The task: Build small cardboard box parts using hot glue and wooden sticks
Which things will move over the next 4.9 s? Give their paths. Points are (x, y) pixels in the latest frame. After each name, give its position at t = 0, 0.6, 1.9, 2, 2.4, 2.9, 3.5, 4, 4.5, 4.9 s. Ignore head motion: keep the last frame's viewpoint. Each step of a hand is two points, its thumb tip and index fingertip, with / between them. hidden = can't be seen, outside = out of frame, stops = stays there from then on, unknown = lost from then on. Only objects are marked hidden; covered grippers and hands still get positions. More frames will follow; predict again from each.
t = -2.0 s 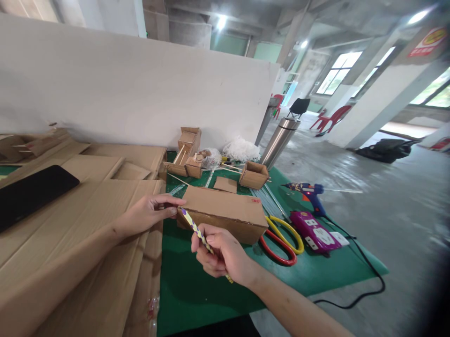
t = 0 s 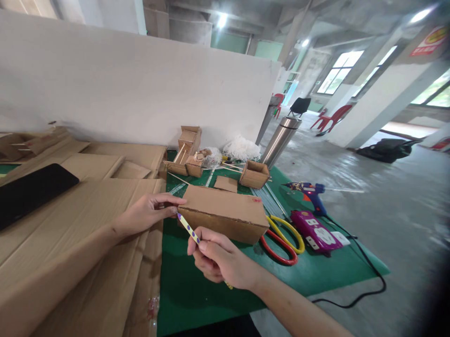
right hand: (194, 242)/(193, 252) (196, 246)/(198, 252) (198, 248)/(195, 252) (197, 249)/(195, 253) (199, 253)/(198, 252) (201, 257)/(197, 253) (200, 259)/(200, 258) (199, 259)/(198, 259) (201, 258)/(199, 256) (199, 258)/(194, 263)

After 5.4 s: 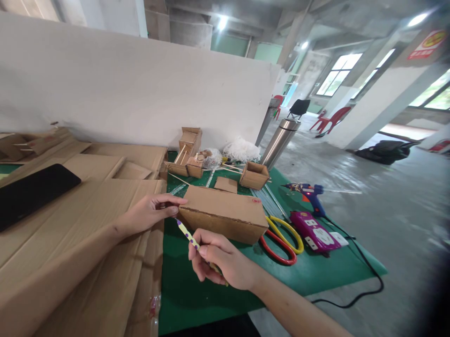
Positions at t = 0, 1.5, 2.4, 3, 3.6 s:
right hand: (194, 251)/(193, 257) (196, 246)/(180, 253) (196, 239)/(184, 256) (194, 243)/(183, 257) (200, 248)/(180, 257)

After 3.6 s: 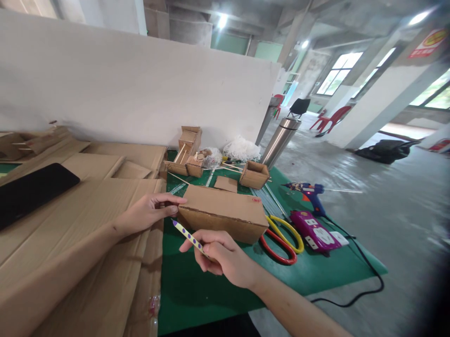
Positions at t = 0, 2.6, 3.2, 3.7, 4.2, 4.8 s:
yellow pencil with purple dots: (199, 247) (195, 259) stops
left hand: (178, 209)/(187, 203) (164, 214)/(176, 190) (194, 217)/(200, 185) (192, 215)/(200, 192) (191, 216)/(202, 195) (190, 214)/(202, 196)
right hand: (199, 248)/(179, 256) (198, 260)/(186, 275) stops

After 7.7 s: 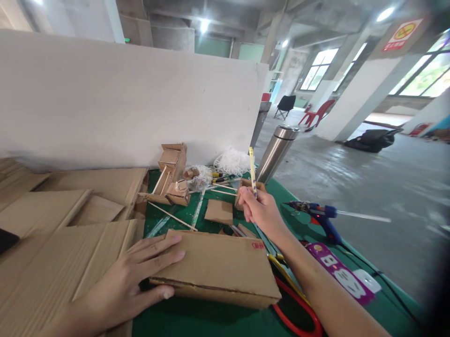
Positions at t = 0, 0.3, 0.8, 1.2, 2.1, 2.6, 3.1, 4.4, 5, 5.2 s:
yellow pencil with purple dots: (254, 183) (252, 187) (265, 195) (247, 197) (244, 214) (242, 208) (243, 207) (244, 207) (246, 204) (246, 203)
right hand: (241, 185)/(241, 203) (249, 183)/(242, 186) (259, 183)/(247, 182) (238, 199)/(231, 188) (233, 210)/(238, 215) (233, 210)/(228, 205) (237, 208)/(225, 194) (240, 205)/(225, 198) (242, 208)/(224, 200) (243, 204)/(228, 192)

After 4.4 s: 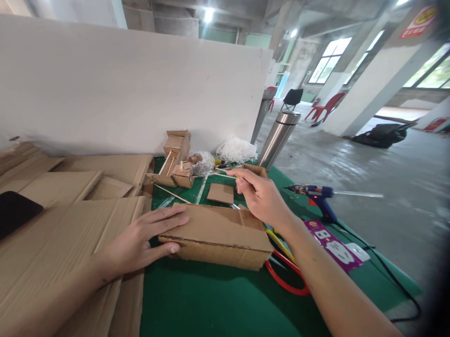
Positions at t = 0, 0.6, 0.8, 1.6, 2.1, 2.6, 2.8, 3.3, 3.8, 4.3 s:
yellow pencil with purple dots: (243, 182) (244, 179) (245, 178) (306, 178) (276, 184) (246, 194) (246, 194) (248, 191) stops
right hand: (239, 180)/(226, 174) (241, 182)/(224, 175) (241, 179)/(229, 169) (324, 153)/(293, 149) (288, 169)/(262, 180) (256, 177)/(232, 195) (255, 177)/(232, 196) (257, 174)/(233, 193) (246, 179)/(232, 195) (250, 177)/(235, 194)

